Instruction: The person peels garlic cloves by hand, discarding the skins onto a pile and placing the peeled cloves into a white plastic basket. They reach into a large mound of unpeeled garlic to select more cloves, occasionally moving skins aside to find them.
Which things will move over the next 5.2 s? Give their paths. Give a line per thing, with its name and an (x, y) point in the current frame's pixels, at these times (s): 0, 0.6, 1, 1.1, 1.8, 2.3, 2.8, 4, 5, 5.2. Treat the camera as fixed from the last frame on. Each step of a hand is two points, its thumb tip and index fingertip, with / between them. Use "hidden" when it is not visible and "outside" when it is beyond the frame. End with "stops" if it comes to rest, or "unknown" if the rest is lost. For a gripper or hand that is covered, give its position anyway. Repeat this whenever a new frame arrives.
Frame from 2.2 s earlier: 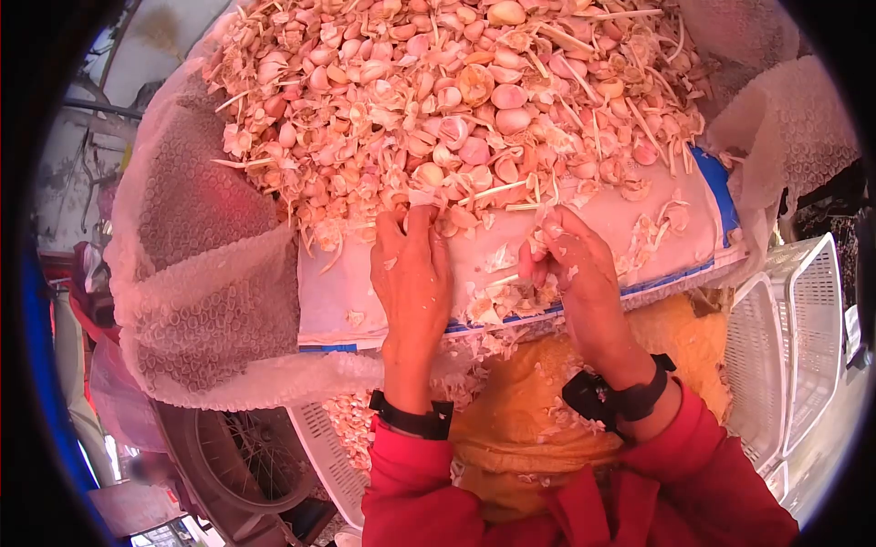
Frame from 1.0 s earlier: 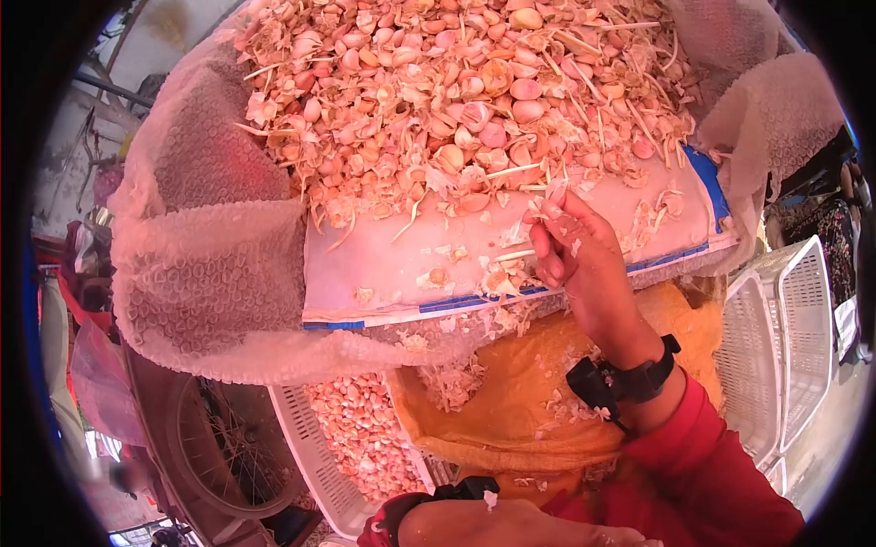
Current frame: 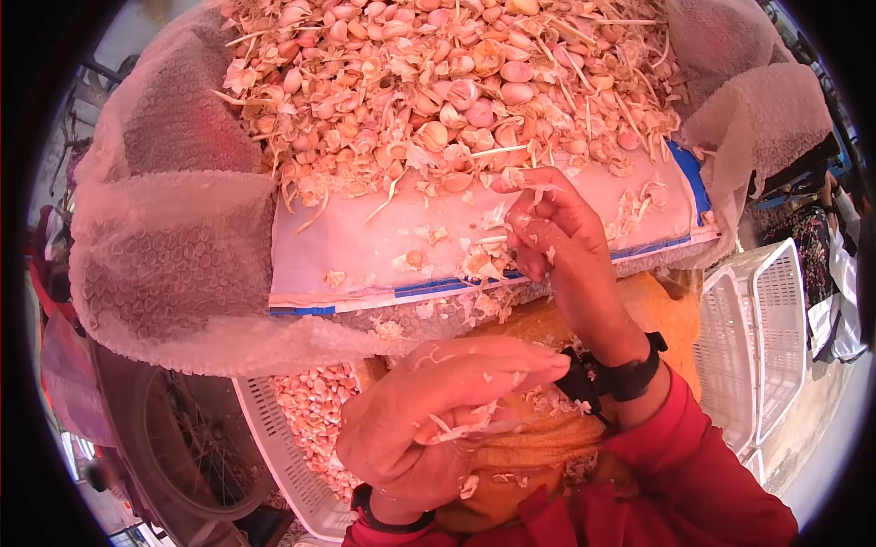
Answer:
pale garlic clove with loose skin: (465, 421) (464, 379) (427, 388) (430, 378) (458, 387) (494, 365) (512, 353) hidden hidden hidden
small pinkish garlic clove: (457, 181) (457, 181) (457, 181) (457, 181) (457, 181) (457, 181) (457, 181) (457, 181) (464, 201) (466, 205)
left hand: (514, 430)/(502, 367) (497, 460)/(484, 322) (422, 421)/(377, 313) (428, 422)/(394, 342) (419, 413)/(406, 362) (492, 390)/(442, 361) (516, 373)/(461, 336) unknown
right hand: (531, 197)/(509, 189) (478, 398)/(433, 346) (448, 397)/(437, 366) (443, 396)/(434, 367) (484, 373)/(479, 379) (520, 347)/(512, 361) (534, 335)/(535, 349) (470, 415)/(450, 428) (463, 186)/(451, 177) (469, 218)/(457, 200)

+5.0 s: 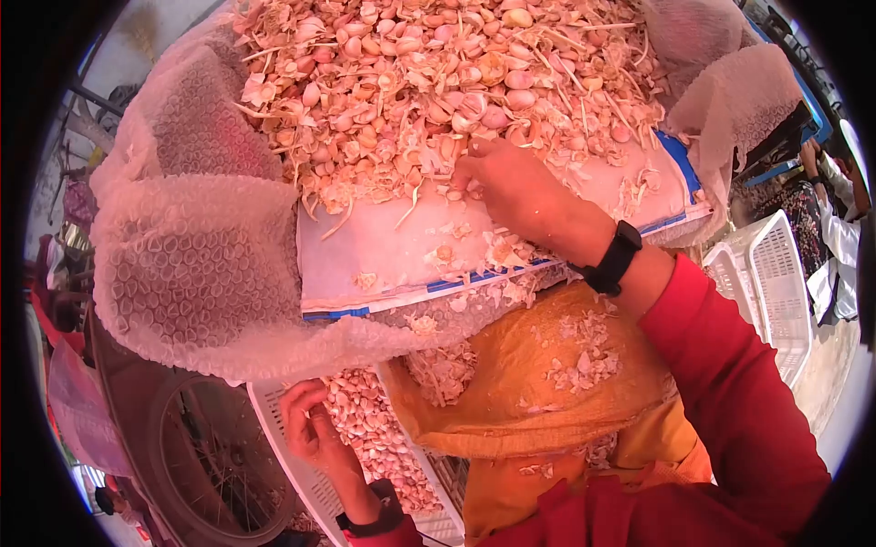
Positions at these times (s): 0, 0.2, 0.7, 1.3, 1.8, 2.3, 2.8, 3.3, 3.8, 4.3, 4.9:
small pinkish garlic clove: (485, 197) (487, 201) (623, 247) (605, 227) (604, 234) (703, 295) (613, 409) (511, 490) hidden hidden hidden
plump cream garlic clove: hidden hidden hidden (481, 179) (545, 216) (697, 331) (572, 447) (457, 508) hidden hidden hidden
left hand: (319, 402)/(326, 396) (349, 414)/(358, 410) (521, 256)/(522, 240) (486, 183)/(479, 170) (487, 212)/(495, 184) (700, 329)/(701, 279) outside (461, 535)/(413, 505) (288, 492)/(279, 472) (387, 428)/(386, 410) (548, 211)/(547, 197)
right hand: (481, 185)/(470, 178) (493, 212)/(480, 196) (659, 228)/(613, 214) (610, 205)/(593, 214) (603, 210)/(588, 219) (685, 364)/(670, 288) outside (463, 519)/(451, 487) (376, 434)/(358, 418) (518, 218)/(515, 207) unknown

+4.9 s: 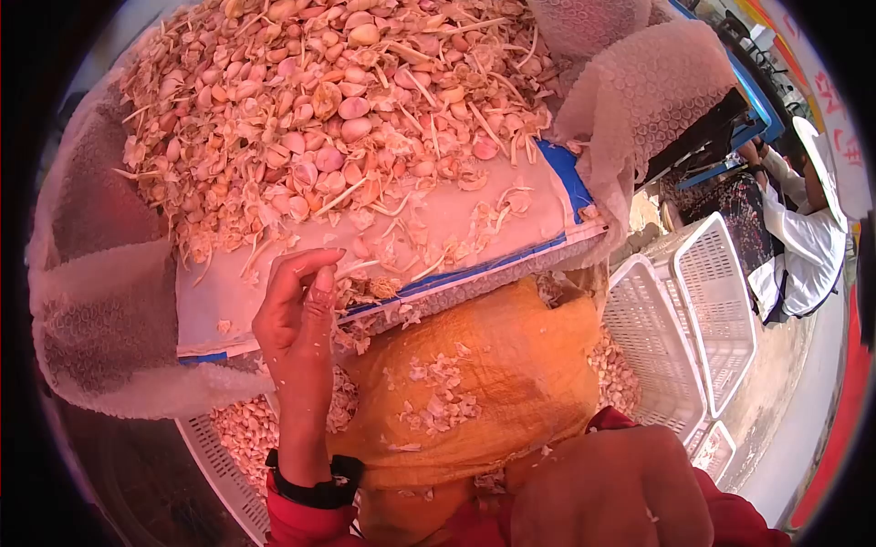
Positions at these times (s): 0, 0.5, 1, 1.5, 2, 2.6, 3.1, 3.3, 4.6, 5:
few tan garlic cloves: hidden hidden (506, 314) (405, 341) (284, 357) (308, 333) (340, 342) (368, 345) (416, 349) (437, 336)
orange-tan garlic clove: hidden hidden hidden hidden hidden hidden (447, 259) (462, 292) hidden hidden
left hand: (324, 273)/(331, 255) (360, 252)/(360, 240) (320, 391)/(272, 351) outside (271, 319)/(283, 308) (287, 301)/(300, 307) (315, 302)/(333, 312) (342, 301)/(364, 313) (391, 318)/(427, 346) (415, 304)/(444, 327)
right hand: outside (746, 470)/(730, 471) (547, 287)/(499, 288) (435, 314)/(399, 316) (279, 354)/(282, 323) (448, 175)/(430, 155) (468, 225)/(421, 219) (490, 257)/(439, 236) (628, 511)/(631, 514) (584, 483)/(587, 482)

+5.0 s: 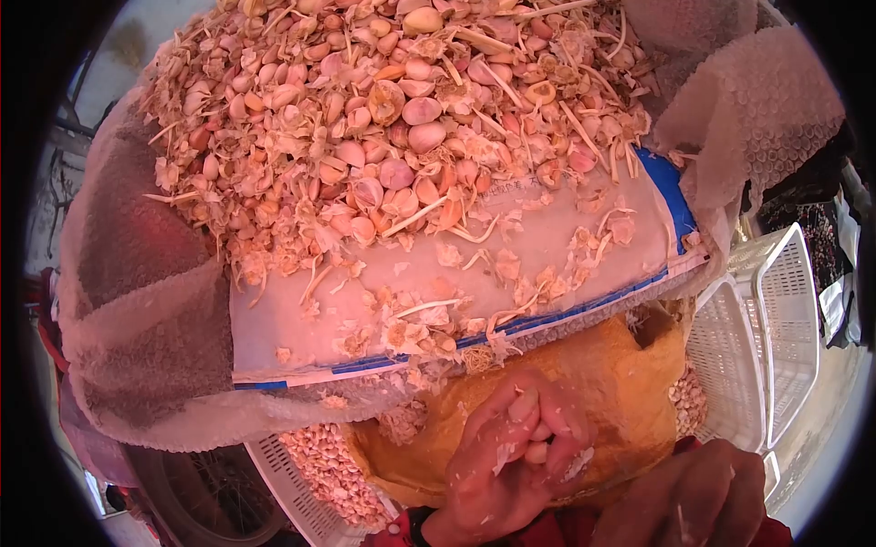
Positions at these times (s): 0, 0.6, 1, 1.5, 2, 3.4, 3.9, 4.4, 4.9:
few tan garlic cloves: (534, 438) (490, 370) (486, 383) hidden hidden hidden hidden hidden hidden
left hand: (512, 399)/(543, 425) (477, 308)/(498, 340) (473, 317)/(500, 333) outside unknown
right hand: outside (583, 196)/(572, 177) (582, 238)/(566, 208) unknown

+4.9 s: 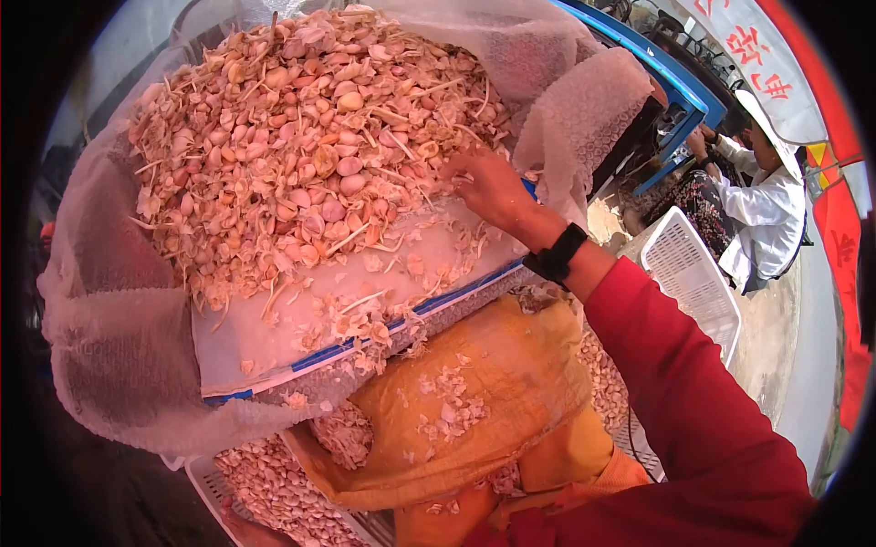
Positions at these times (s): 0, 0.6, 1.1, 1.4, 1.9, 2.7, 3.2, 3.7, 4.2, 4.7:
pink garlic clove: hidden (638, 335) (649, 283) (652, 259) hidden hidden hidden hidden hidden hidden
garlic piece with root base: hidden hidden hidden hidden hidden (505, 303) (477, 365) (445, 431) (395, 478) (293, 509)
left hand: (220, 505)/(229, 496) (278, 449)/(303, 436) (468, 354)/(463, 358) (471, 294)/(503, 296) (435, 290)/(449, 308) (487, 307)/(446, 284) outside (458, 472)/(400, 429) (388, 507)/(349, 474) (301, 517)/(276, 493)
right hand: (448, 192)/(443, 182) (628, 321)/(610, 317) (757, 332)/(748, 339) (651, 269)/(647, 255) (501, 195)/(495, 176) (512, 300)/(493, 264) outside (461, 438)/(440, 409) (408, 509)/(389, 468) (311, 502)/(314, 484)

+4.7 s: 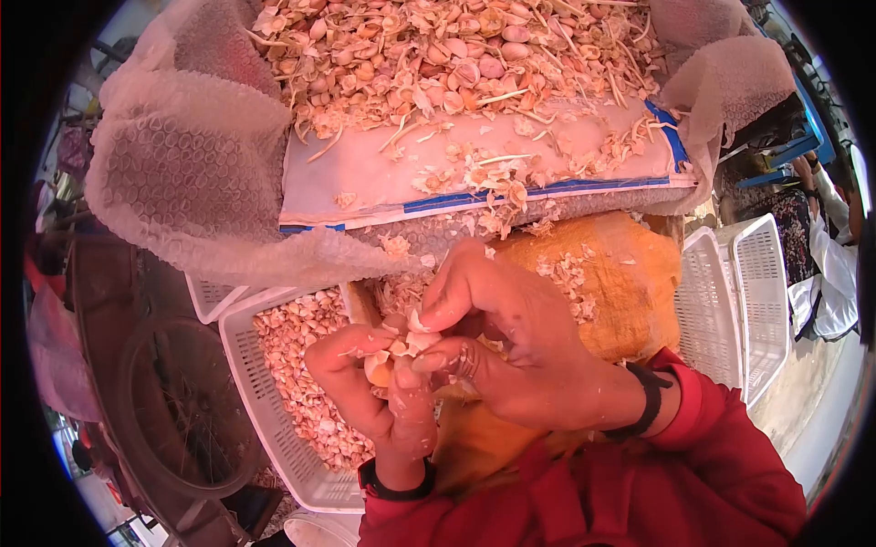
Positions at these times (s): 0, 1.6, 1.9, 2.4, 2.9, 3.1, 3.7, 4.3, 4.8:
left hand: (403, 373)/(363, 337) (798, 350)/(796, 289) (642, 203)/(652, 238) (603, 163)/(605, 164) (588, 162)/(584, 145) (595, 157)/(607, 137) (586, 143)/(579, 138) (589, 127)/(597, 123) (189, 312)/(214, 333)
right hand: (419, 354)/(437, 326) (662, 106)/(660, 95) (637, 136)/(634, 124) (628, 139)/(617, 122) (658, 138)/(652, 124) (661, 152)/(657, 136) (637, 147)/(630, 132) (629, 159)/(638, 132) (669, 186)/(675, 185)

